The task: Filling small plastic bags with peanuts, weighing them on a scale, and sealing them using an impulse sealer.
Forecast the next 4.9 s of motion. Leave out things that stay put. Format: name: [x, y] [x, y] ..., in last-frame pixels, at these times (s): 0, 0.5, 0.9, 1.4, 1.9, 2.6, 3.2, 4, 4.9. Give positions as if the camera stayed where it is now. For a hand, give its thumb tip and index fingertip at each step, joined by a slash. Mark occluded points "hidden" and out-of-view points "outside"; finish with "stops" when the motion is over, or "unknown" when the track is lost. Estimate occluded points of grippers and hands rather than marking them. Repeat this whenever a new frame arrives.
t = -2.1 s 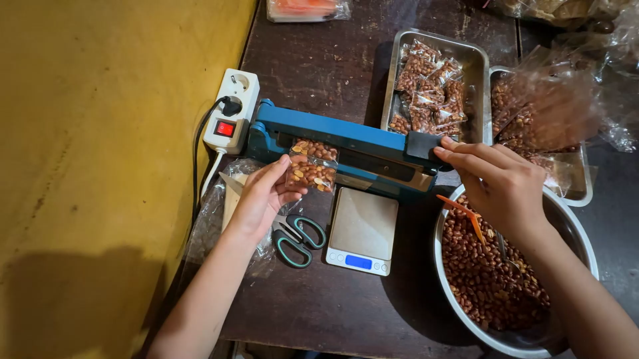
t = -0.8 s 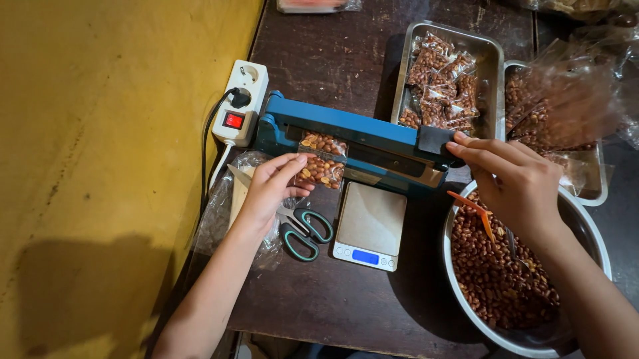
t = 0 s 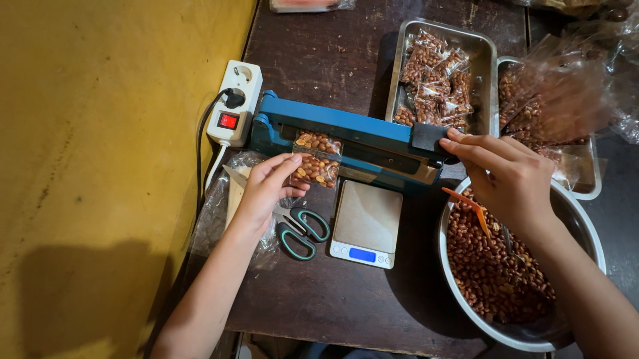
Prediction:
small clear bag of peanuts: [316, 160] [317, 160] [316, 160] [316, 160] [316, 160] [318, 158] [354, 189] [477, 234] [553, 222]
left hand: [298, 159]/[310, 156] [298, 158]/[310, 156] [298, 160]/[308, 157] [298, 160]/[309, 156] [299, 161]/[310, 156] [307, 165]/[314, 152] [342, 209]/[350, 190] [496, 257]/[497, 218] [569, 210]/[566, 204]
right hand: [463, 147]/[444, 144] [462, 147]/[444, 144] [460, 147]/[444, 143] [459, 148]/[440, 144] [457, 149]/[440, 150] [490, 142]/[457, 133] [456, 190]/[447, 183] [493, 233]/[499, 226] [586, 213]/[587, 215]

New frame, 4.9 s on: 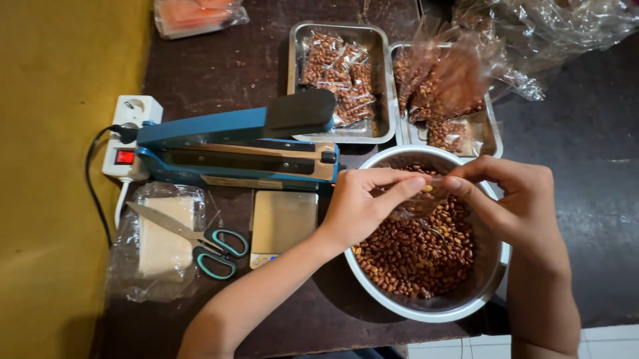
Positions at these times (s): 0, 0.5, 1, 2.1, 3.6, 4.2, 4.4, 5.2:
small clear bag of peanuts: [419, 196] [425, 201] [423, 208] [439, 187] [424, 200] [420, 205] [420, 207] [425, 200]
left hand: [420, 183]/[425, 177] [421, 186]/[428, 182] [423, 191]/[430, 186] [437, 214]/[425, 187] [417, 188]/[415, 186] [420, 195]/[420, 189] [422, 195]/[424, 189] [411, 202]/[416, 189]
right hand: [447, 182]/[451, 183] [445, 193]/[443, 192] [435, 198]/[445, 201] [450, 180]/[461, 201] [437, 199]/[437, 195] [428, 197]/[428, 195] [432, 201]/[433, 197] [438, 201]/[437, 176]

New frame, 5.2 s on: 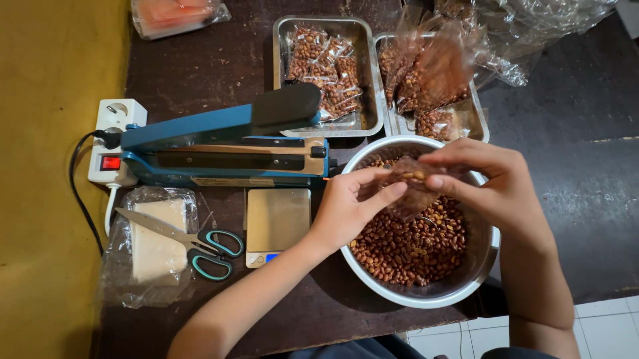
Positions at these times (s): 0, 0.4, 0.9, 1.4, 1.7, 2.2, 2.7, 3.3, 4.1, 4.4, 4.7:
small clear bag of peanuts: [414, 185] [288, 207] [227, 188] [207, 178] [198, 175] [198, 173] [197, 175] stops
blue impulse sealer: [225, 141] [225, 141] [226, 143] [230, 141] [231, 140] [234, 141] [238, 142] [238, 144] stops
left hand: [401, 187]/[405, 175] [278, 201]/[288, 200] [212, 182]/[228, 183] [185, 174]/[208, 171] [172, 169]/[196, 166] [172, 167]/[194, 165] stops
right hand: [426, 185]/[425, 161] [400, 185]/[390, 157] [308, 143]/[285, 86] [291, 120]/[277, 99] [295, 120]/[281, 99] [300, 124]/[285, 107] [308, 134]/[291, 116] [308, 139]/[291, 125] [325, 137]/[304, 130] [321, 139]/[305, 135] [320, 142]/[300, 133]

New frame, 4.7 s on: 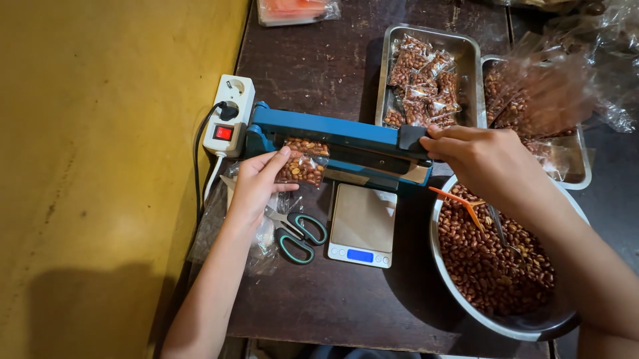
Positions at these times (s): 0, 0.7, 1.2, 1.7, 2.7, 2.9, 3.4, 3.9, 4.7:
small clear bag of peanuts: [303, 163] [304, 164] [304, 163] [303, 162] [304, 162] [305, 162] [305, 163] [307, 161] [358, 196]
left hand: [287, 151]/[300, 152] [287, 150]/[302, 159] [288, 151]/[301, 154] [287, 151]/[300, 152] [288, 152]/[300, 152] [289, 151]/[299, 151] [290, 153]/[302, 151] [290, 153]/[302, 151] [346, 202]/[355, 194]
right hand: [443, 153]/[423, 141] [441, 154]/[425, 142] [444, 152]/[424, 141] [443, 151]/[425, 140] [445, 151]/[425, 142] [447, 151]/[426, 142] [447, 151]/[428, 142] [463, 131]/[443, 124] [390, 200]/[386, 178]

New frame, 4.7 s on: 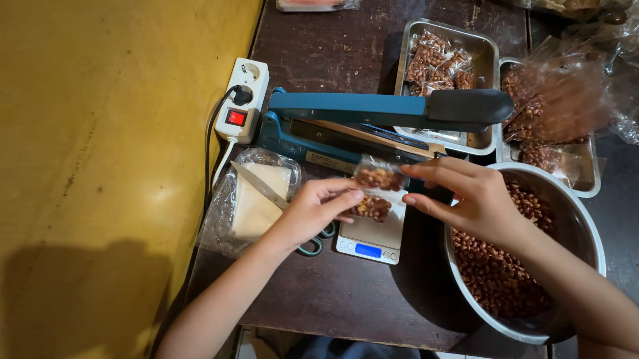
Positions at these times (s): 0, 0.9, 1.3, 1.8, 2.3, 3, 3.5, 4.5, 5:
small clear bag of peanuts: [373, 190] [377, 212] [370, 214] [353, 197] [294, 177] [300, 208] [319, 209] [325, 213] [325, 212]
scissors with black and teal handles: [289, 207] [289, 207] [289, 207] [289, 207] [290, 210] [378, 192] [404, 220] [408, 227] [410, 223]
left hand: [362, 196]/[370, 189] [379, 211]/[383, 210] [361, 191]/[366, 193] [353, 202]/[353, 181] [301, 174]/[291, 154] [309, 202]/[318, 184] [331, 206]/[342, 187] [338, 208]/[349, 197] [337, 206]/[348, 194]
right hand: [408, 196]/[407, 174] [386, 213]/[385, 211] [398, 194]/[402, 196] [380, 183]/[385, 184] [306, 244]/[302, 207] [412, 239]/[389, 192] [439, 285]/[400, 214] [438, 281]/[404, 219] [433, 270]/[409, 220]

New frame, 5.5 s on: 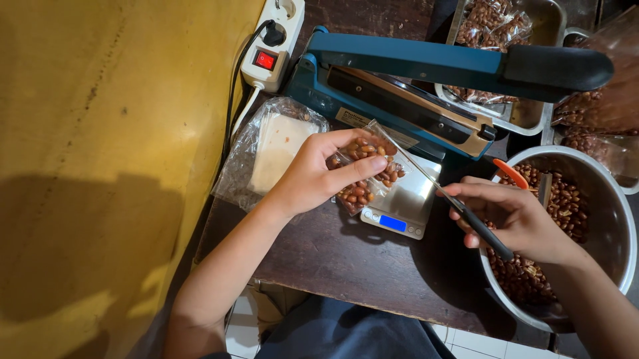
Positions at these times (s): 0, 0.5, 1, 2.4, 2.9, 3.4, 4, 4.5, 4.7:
small clear bag of peanuts: [364, 171] [369, 173] [370, 176] [375, 144] [370, 133] [371, 123] stops
scissors with black and teal handles: [445, 195] [448, 195] [449, 195] [477, 169] [483, 173] [468, 189] [459, 187] stops
left hand: [382, 164]/[391, 156] [387, 168]/[394, 159] [386, 167]/[396, 160] [368, 135]/[383, 113] [376, 156]/[365, 116] [373, 144]/[366, 100] [371, 147]/[369, 101] stops
right hand: [466, 246]/[447, 191] [466, 240]/[444, 193] [465, 240]/[447, 193] [491, 214]/[467, 173] [493, 218]/[469, 175] [494, 230]/[460, 192] [486, 235]/[458, 192] [478, 232]/[459, 188] [478, 231]/[459, 192]

